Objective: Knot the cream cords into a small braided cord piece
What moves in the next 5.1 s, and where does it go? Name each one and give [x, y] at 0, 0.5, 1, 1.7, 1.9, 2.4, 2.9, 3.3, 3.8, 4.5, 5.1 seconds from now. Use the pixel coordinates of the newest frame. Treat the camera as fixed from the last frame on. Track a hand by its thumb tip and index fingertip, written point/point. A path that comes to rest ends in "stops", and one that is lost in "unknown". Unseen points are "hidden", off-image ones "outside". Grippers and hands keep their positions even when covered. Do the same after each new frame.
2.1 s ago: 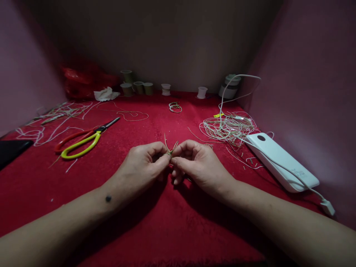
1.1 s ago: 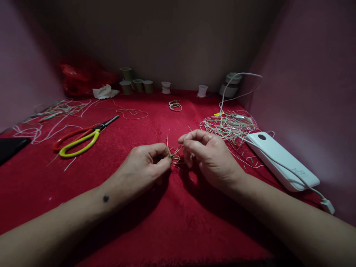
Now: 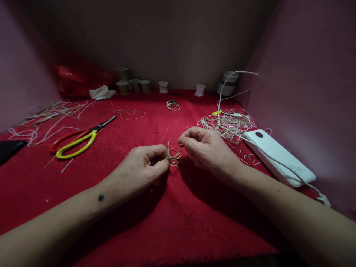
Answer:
small knotted cream cord piece: [171, 158] [174, 160] [174, 161] [176, 162] [174, 161] [172, 159] [167, 152] [169, 151] stops
left hand: [171, 162]/[169, 169] [173, 164]/[171, 174] [174, 164]/[172, 172] [173, 168]/[172, 176] [174, 167]/[171, 172] [174, 164]/[171, 170] [171, 151]/[168, 161] [173, 154]/[168, 165] [172, 145]/[167, 162] [168, 146]/[162, 160] [167, 146]/[159, 161]
right hand: [180, 141]/[183, 146] [175, 152]/[174, 158] [177, 158]/[175, 162] [180, 143]/[177, 148] [181, 142]/[177, 147] [186, 135]/[182, 137] [181, 150]/[174, 151] [177, 154]/[171, 155] [177, 154]/[171, 157] [175, 155]/[170, 159] [176, 153]/[174, 157]

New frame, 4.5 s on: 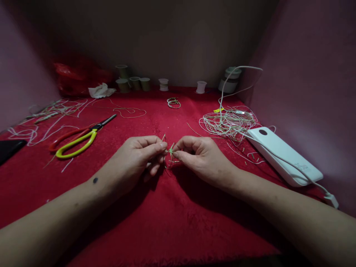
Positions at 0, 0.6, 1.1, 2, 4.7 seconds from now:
small knotted cream cord piece: [171, 151] [172, 151] [172, 152] [174, 156] [178, 156]
left hand: [169, 145]/[164, 159] [169, 144]/[161, 160] [168, 144]/[162, 135] [171, 156]/[170, 162] outside
right hand: [177, 153]/[172, 158] [177, 152]/[175, 156] [173, 152]/[175, 158] [174, 158]/[176, 162] [175, 149]/[184, 158]

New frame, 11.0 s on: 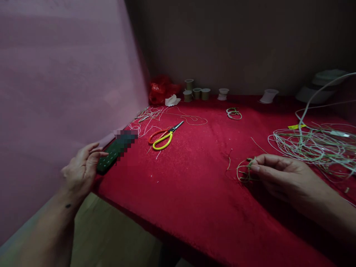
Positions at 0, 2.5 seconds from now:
left hand: [99, 152]/[103, 145] [93, 146]/[99, 139]

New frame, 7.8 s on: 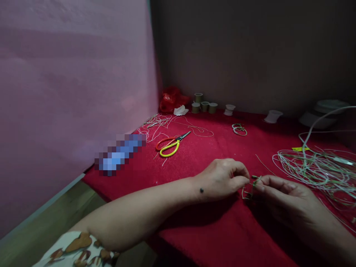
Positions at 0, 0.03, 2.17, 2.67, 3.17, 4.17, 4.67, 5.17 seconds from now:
small knotted cream cord piece: [251, 186] [251, 187] [257, 190] [261, 187] [267, 181] [257, 184] [254, 182] [252, 180]
left hand: [250, 182]/[250, 185] [249, 181]/[249, 183] [136, 150]/[131, 138] unknown
right hand: [252, 184]/[258, 192] [252, 185]/[258, 192] [256, 185]/[262, 192] [261, 183]/[268, 190] [267, 180]/[273, 184] [258, 183]/[265, 187] [259, 181]/[260, 186] [261, 182]/[256, 186]

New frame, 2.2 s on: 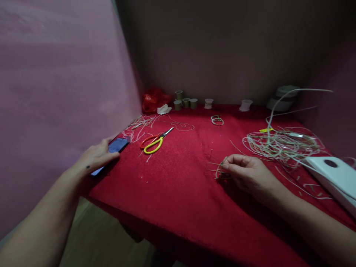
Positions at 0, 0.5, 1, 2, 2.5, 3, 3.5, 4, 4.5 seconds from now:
small knotted cream cord piece: [221, 168] [223, 165] [228, 159] [221, 164] [220, 162] [220, 162] [222, 157] stops
right hand: [219, 164]/[226, 169] [223, 162]/[229, 166] [227, 159]/[232, 161] [223, 163]/[227, 165] [224, 161]/[225, 165] [227, 162]/[223, 166] [228, 157]/[227, 158] [225, 157]/[227, 158] [223, 156]/[226, 159]

